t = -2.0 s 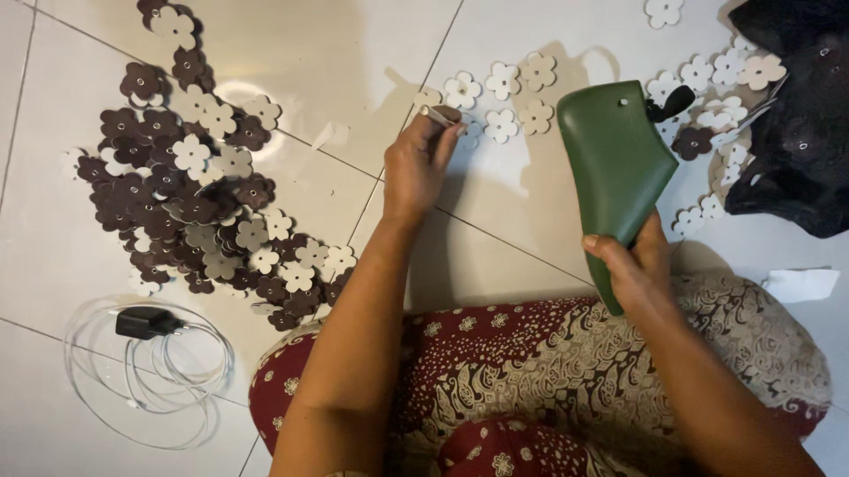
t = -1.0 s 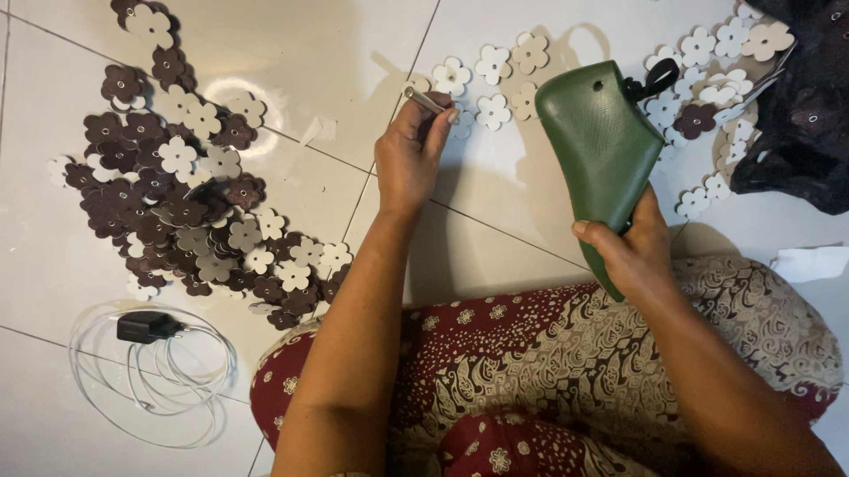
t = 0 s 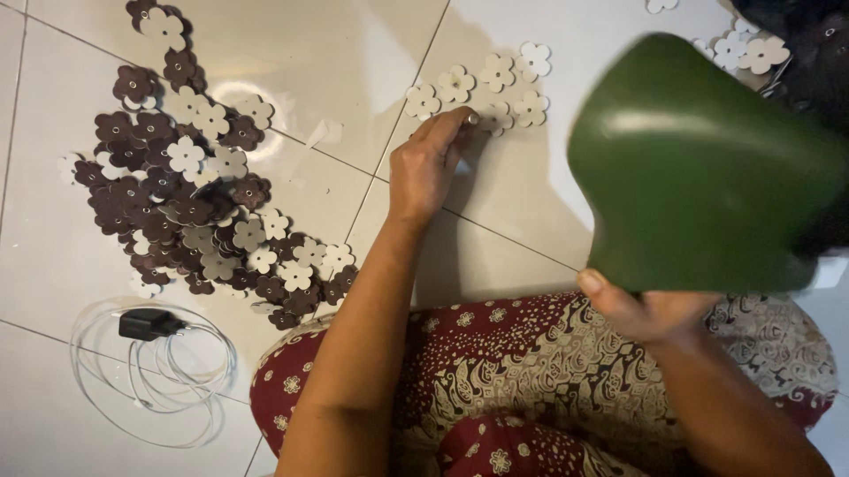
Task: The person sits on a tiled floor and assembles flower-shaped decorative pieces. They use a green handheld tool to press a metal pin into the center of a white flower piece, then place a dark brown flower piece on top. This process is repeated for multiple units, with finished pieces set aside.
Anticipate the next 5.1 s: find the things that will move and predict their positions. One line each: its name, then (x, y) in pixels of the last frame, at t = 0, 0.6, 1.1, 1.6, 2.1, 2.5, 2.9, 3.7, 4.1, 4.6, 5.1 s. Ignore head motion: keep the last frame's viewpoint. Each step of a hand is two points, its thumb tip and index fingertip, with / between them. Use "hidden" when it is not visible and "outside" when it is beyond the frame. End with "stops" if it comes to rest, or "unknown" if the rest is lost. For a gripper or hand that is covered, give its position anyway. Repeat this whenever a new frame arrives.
green plastic shoe last: (690, 179) (667, 169) (676, 106) (635, 114) (625, 114) (605, 121) (684, 147) (599, 140) (627, 122) (607, 119) (607, 119)
metal punch rod: (471, 119) (471, 116) (412, 102) (478, 113) (471, 110) (497, 116) (514, 119) (510, 115) (489, 105) (519, 100) (521, 98)
left hand: (462, 134)/(465, 110) (461, 132)/(464, 107) (435, 104)/(432, 93) (498, 117)/(493, 107) (492, 114)/(489, 105) (505, 124)/(503, 110) (499, 134)/(509, 107) (505, 129)/(508, 110) (511, 109)/(511, 95) (536, 106)/(532, 94) (542, 104)/(535, 96)
right hand: (588, 263)/(623, 225) (570, 253)/(588, 214) (628, 197)/(651, 150) (605, 180)/(627, 142) (598, 182)/(636, 131) (578, 188)/(618, 139) (601, 242)/(631, 199) (583, 221)/(631, 153) (600, 185)/(659, 130) (586, 187)/(665, 123) (588, 190)/(664, 125)

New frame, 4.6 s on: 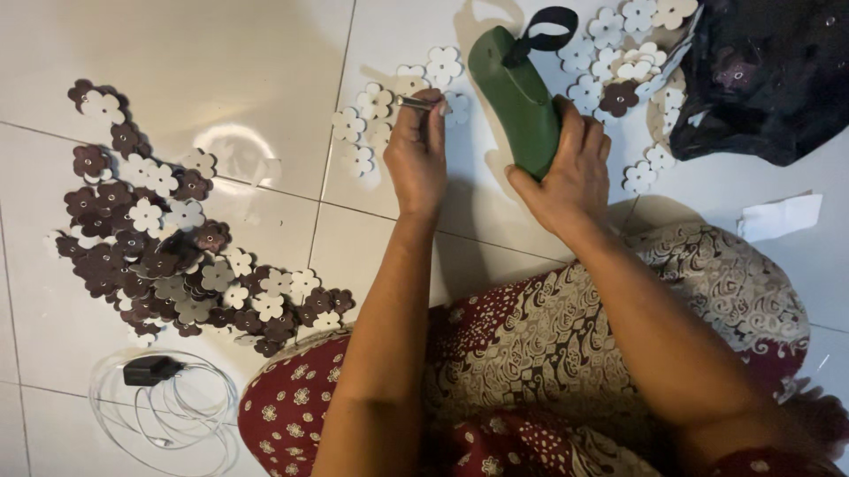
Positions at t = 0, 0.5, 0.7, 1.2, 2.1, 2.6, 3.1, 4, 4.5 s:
green plastic shoe last: (515, 103) (515, 103) (515, 105) (513, 102) (501, 130) (498, 123) (556, 87) (535, 94) (533, 93)
metal punch rod: (421, 103) (421, 102) (426, 101) (420, 101) hidden hidden (324, 81) (327, 88) (329, 86)
left hand: (437, 106)/(432, 95) (442, 103)/(436, 97) (445, 105)/(440, 97) (442, 105)/(436, 96) (442, 125)/(446, 87) (440, 115)/(443, 81) (347, 74)/(343, 62) (347, 86)/(340, 78) (349, 84)/(342, 79)
right hand: (513, 172)/(568, 97) (516, 174)/(570, 98) (515, 176)/(571, 99) (513, 173)/(570, 98) (521, 210)/(568, 119) (512, 206)/(559, 124) (536, 172)/(563, 115) (523, 171)/(552, 114) (521, 167)/(549, 120)

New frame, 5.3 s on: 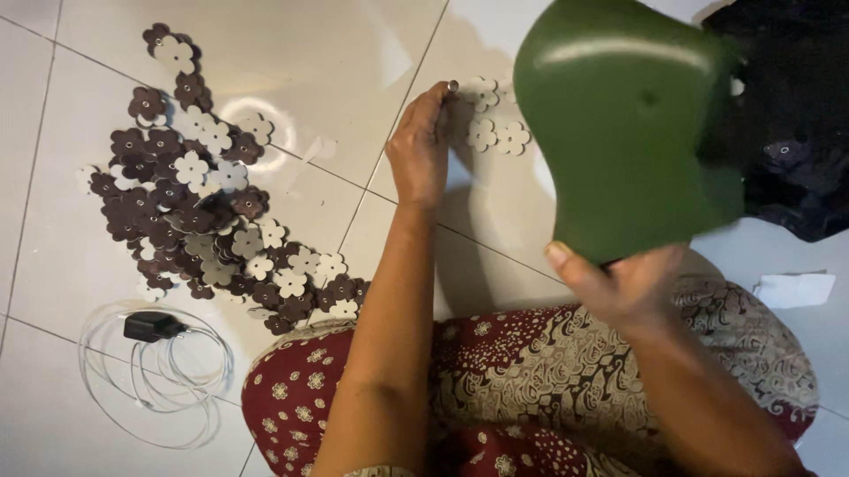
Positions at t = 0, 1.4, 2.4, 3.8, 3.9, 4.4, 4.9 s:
green plastic shoe last: (624, 133) (583, 109) (581, 109) (543, 118) (558, 112) (581, 106) (578, 109)
metal punch rod: (452, 87) (441, 64) (458, 73) hidden hidden (495, 70) (471, 55)
left hand: (449, 102)/(445, 81) (465, 58)/(460, 47) (485, 69)/(478, 67) (480, 95)/(490, 59) (482, 92)/(493, 56) (491, 84)/(489, 58) (500, 42)/(494, 32)
right hand: (554, 241)/(572, 201) (558, 176)/(628, 117) (559, 177)/(632, 117) (542, 203)/(615, 122) (548, 199)/(628, 118) (556, 190)/(607, 125) (553, 172)/(617, 111)

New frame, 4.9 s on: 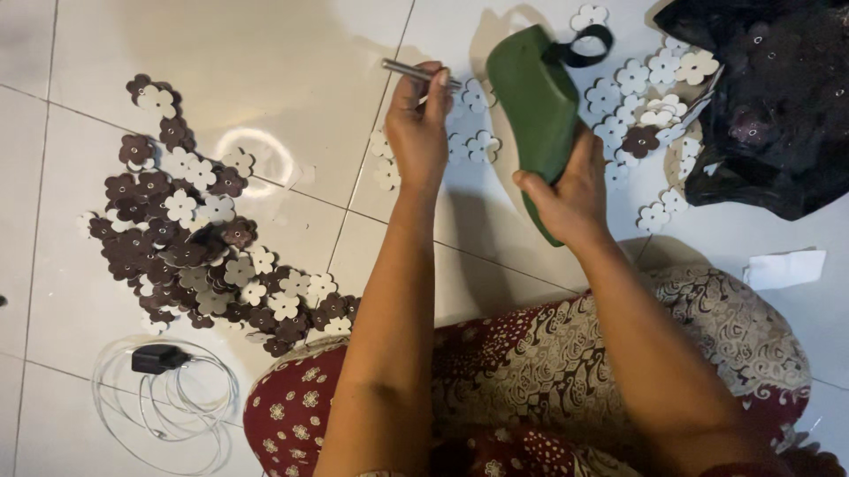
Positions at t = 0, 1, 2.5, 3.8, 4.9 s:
green plastic shoe last: (535, 113) (546, 107) (570, 87) (358, 203) (466, 236)
metal punch rod: (421, 74) (449, 78) (489, 73) (154, 198) (105, 226)
left hand: (445, 60)/(441, 51) (476, 70)/(471, 63) (482, 84)/(487, 47) (169, 195)/(179, 190) (106, 222)/(103, 204)
right hand: (519, 175)/(573, 111) (523, 168)/(587, 107) (549, 188)/(614, 111) (378, 248)/(362, 189) (474, 287)/(478, 223)

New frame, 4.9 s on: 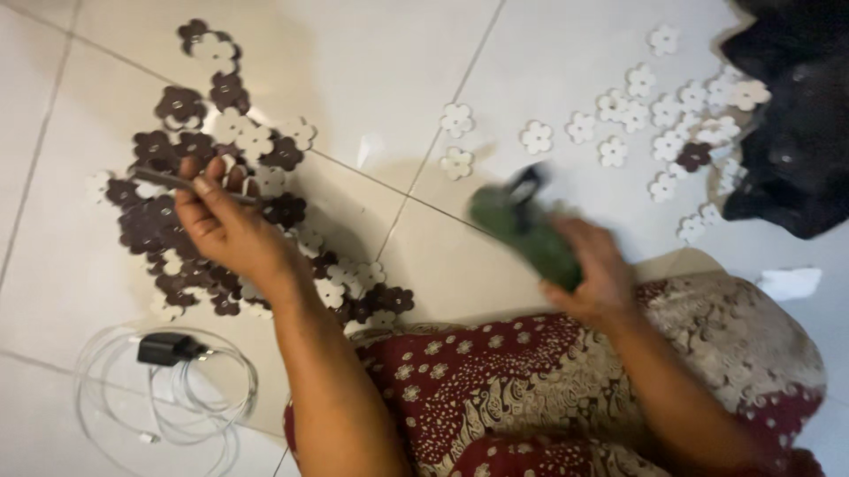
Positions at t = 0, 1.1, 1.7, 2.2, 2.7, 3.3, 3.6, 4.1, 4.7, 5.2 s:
green plastic shoe last: (527, 235) (495, 285) stops
metal punch rod: (192, 186) (179, 195) (86, 277) (103, 226) (313, 146) (328, 154) (336, 156) (387, 162) (295, 155) (252, 159)
handful of white and brown flower cutouts: hidden hidden hidden (239, 173) (434, 162) (473, 168) (477, 168) (463, 177) stops
white flower cutout: hidden hidden hidden hidden hidden hidden hidden (484, 155) (428, 128) (353, 127)
left hand: (199, 181)/(190, 160) (182, 190)/(168, 172) (88, 275)/(61, 250) (109, 222)/(98, 199) (325, 155)/(323, 132) (336, 157)/(335, 137) (347, 158)/(346, 135) (395, 177)/(400, 156) (304, 156)/(301, 134) (259, 159)/(251, 136)
right hand: (547, 285)/(561, 221) (605, 98)/(614, 50) (357, 204)/(336, 140) (268, 214)/(212, 180) (431, 194)/(423, 140) (494, 163)/(499, 140) (485, 160)/(487, 135) (488, 152)/(489, 141) (431, 128)/(431, 117) (341, 137)/(325, 117)

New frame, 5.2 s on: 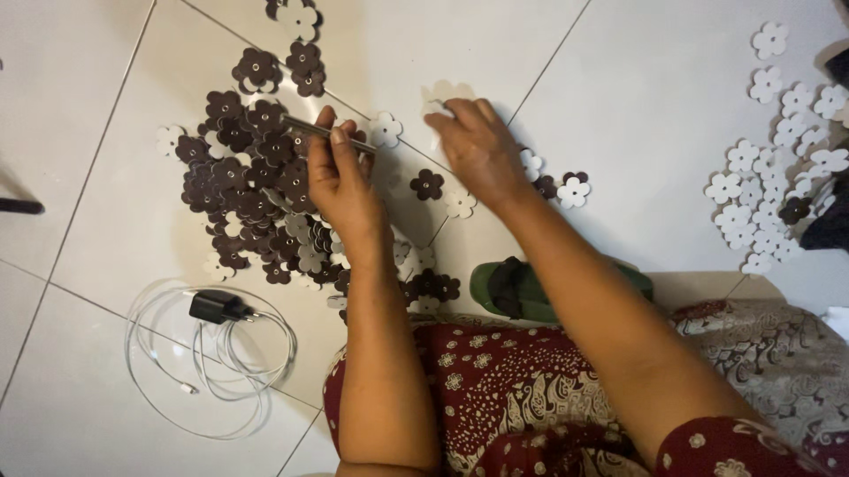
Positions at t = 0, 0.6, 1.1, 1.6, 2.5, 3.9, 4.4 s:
metal punch rod: (328, 134) (328, 132) (327, 129) (329, 126) (319, 128) (313, 122) (406, 120)
white flower cutout: (436, 111) hidden hidden (441, 131) (450, 122) hidden hidden
small white paper scrap: (450, 125) (461, 113) (540, 94) (620, 76) stops
left hand: (336, 134)/(328, 110) (335, 132)/(330, 108) (337, 126)/(328, 101) (341, 128)/(334, 106) (332, 123)/(320, 102) (326, 122)/(312, 97) (428, 125)/(421, 109)
right hand: (424, 120)/(412, 99) (448, 141)/(446, 127) (640, 40)/(631, 48) (442, 134)/(448, 112) (490, 177)/(542, 105) (403, 133)/(400, 118) (455, 134)/(455, 113)

